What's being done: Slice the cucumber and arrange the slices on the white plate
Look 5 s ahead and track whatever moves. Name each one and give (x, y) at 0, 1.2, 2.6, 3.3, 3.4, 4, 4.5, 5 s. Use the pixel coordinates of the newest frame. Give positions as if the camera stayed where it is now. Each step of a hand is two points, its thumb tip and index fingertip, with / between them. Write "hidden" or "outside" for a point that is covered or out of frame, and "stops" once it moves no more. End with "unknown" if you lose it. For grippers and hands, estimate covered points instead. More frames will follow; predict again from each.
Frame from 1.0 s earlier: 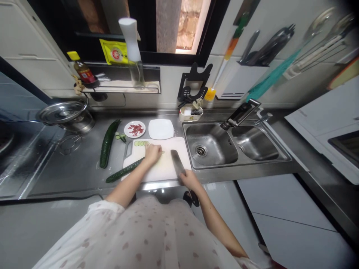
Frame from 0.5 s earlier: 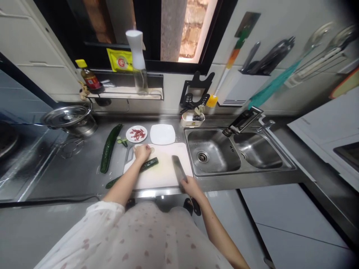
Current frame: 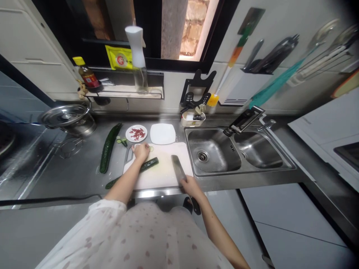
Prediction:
kitchen knife with black handle: (181, 173) (179, 172) (164, 162) (161, 162) (161, 161) (160, 161) (161, 163) (163, 167)
cucumber with a cut end: (140, 169) (140, 169) (130, 178) (131, 177) stops
left hand: (148, 147)/(148, 147) (148, 148)/(150, 148) (156, 163)/(156, 159) stops
right hand: (182, 179)/(181, 182) (181, 178)/(180, 181) (166, 168)/(166, 169) (164, 168)/(164, 169) (164, 168)/(164, 168) (163, 167)/(163, 167) (165, 170)/(164, 170) (168, 174)/(167, 175)

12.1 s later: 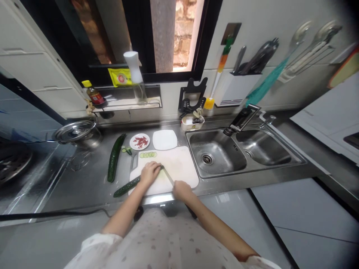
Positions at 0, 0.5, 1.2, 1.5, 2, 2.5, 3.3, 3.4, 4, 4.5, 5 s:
kitchen knife with black handle: (171, 179) (175, 174) (179, 171) (180, 173) (182, 174) (182, 173) (182, 172) (182, 172) (182, 169) (177, 162) (171, 159)
thin cucumber slice: hidden hidden (167, 164) (167, 165) (168, 165) (155, 154) stops
left hand: (159, 167)/(161, 165) (159, 167)/(160, 163) (166, 165)/(165, 160) (167, 167)/(168, 164) (166, 164)/(168, 164) (153, 155)/(153, 151) (154, 154)/(155, 154) (154, 154)/(155, 154) (146, 157)/(146, 155) (152, 166)/(152, 166) (155, 166)/(155, 166)
right hand: (176, 187)/(174, 187) (182, 180)/(182, 183) (185, 176)/(183, 167) (186, 177)/(183, 169) (188, 179)/(186, 170) (190, 180)/(188, 171) (190, 179)/(189, 171) (190, 179)/(188, 171) (190, 177)/(188, 170) (181, 170)/(179, 170) (174, 167)/(172, 169)

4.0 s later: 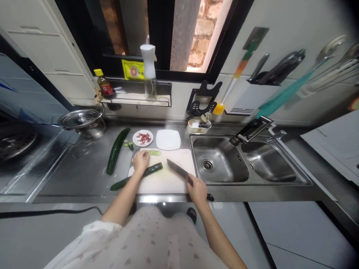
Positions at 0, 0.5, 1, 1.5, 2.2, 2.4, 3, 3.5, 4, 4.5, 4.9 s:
kitchen knife with black handle: (182, 173) (178, 165) (173, 161) (168, 165) (165, 165) (165, 165) (163, 162) (167, 172) (166, 170) (167, 174) (165, 169)
left hand: (148, 155)/(148, 153) (152, 165)/(152, 164) (156, 165)/(156, 165) (159, 165)/(160, 164) stops
right hand: (189, 181)/(188, 174) (181, 173)/(179, 173) (175, 169)/(172, 171) (170, 170)/(170, 172) (168, 172)/(167, 172) (168, 172)/(167, 172) (166, 169)/(165, 169) (171, 181)/(169, 181) (170, 178)/(169, 178) (172, 183)/(170, 184) (169, 177)/(168, 177)

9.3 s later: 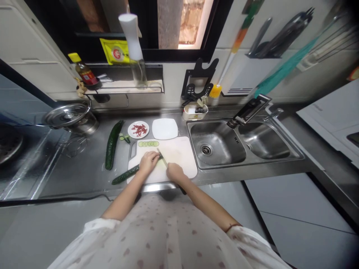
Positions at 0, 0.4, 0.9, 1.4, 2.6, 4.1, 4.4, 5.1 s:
kitchen knife with black handle: (164, 161) (164, 160) (167, 165) (163, 158) (168, 168) (178, 164) (180, 164) (180, 167)
left hand: (158, 156)/(160, 155) (158, 156)/(160, 155) (158, 156)/(160, 155) (158, 156)/(160, 155) (158, 156)/(160, 155) (157, 152)/(158, 150) (166, 157)/(166, 152) (164, 154)/(166, 154)
right hand: (170, 168)/(168, 168) (169, 167)/(167, 167) (171, 173)/(170, 173) (168, 165)/(166, 165) (174, 177)/(171, 177) (185, 170)/(185, 164) (186, 170)/(185, 160) (187, 173)/(186, 165)

